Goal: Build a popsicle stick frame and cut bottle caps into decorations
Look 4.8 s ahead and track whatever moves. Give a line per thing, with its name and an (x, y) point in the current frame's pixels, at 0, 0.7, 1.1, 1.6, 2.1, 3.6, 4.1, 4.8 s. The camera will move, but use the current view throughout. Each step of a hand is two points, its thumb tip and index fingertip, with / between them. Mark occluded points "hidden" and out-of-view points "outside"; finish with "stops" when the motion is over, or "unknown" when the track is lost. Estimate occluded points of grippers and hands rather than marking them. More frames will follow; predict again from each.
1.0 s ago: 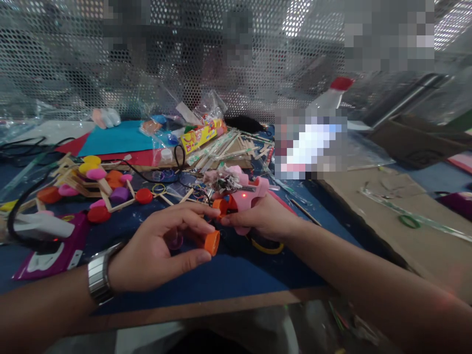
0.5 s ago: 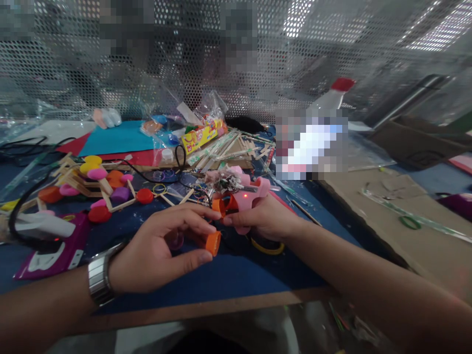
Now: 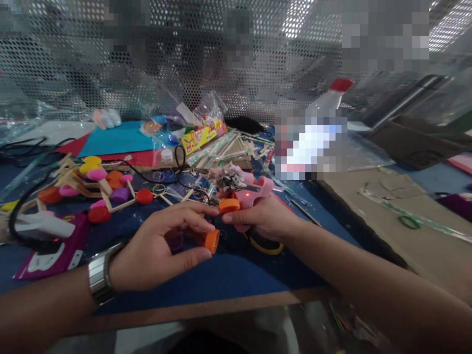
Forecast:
orange bottle cap: (212, 241) (210, 237) (211, 236) (211, 237) (212, 237) (206, 222) stops
orange bottle cap: (229, 206) (223, 207) (215, 209) (215, 209) (215, 208) (216, 221) stops
pink hot glue gun: (248, 195) (245, 197) (243, 198) (242, 196) (243, 196) (250, 208) (251, 207) (253, 205)
left hand: (212, 252)/(214, 235) (211, 249)/(213, 231) (212, 247)/(212, 229) (213, 248)/(215, 232) (211, 242)/(216, 235) (204, 233)/(207, 215) stops
right hand: (219, 226)/(215, 196) (227, 205)/(221, 202) (220, 221)/(215, 196) (214, 214)/(213, 198) (214, 215)/(218, 198) (211, 238)/(211, 216) (211, 240)/(216, 218) (214, 237)/(217, 214)

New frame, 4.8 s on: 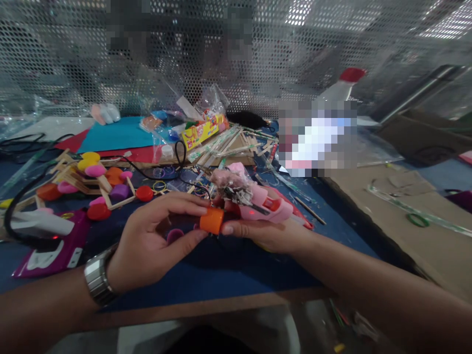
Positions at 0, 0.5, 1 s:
left hand: (204, 232)/(207, 216) (212, 244)/(209, 219) (200, 233)/(203, 214)

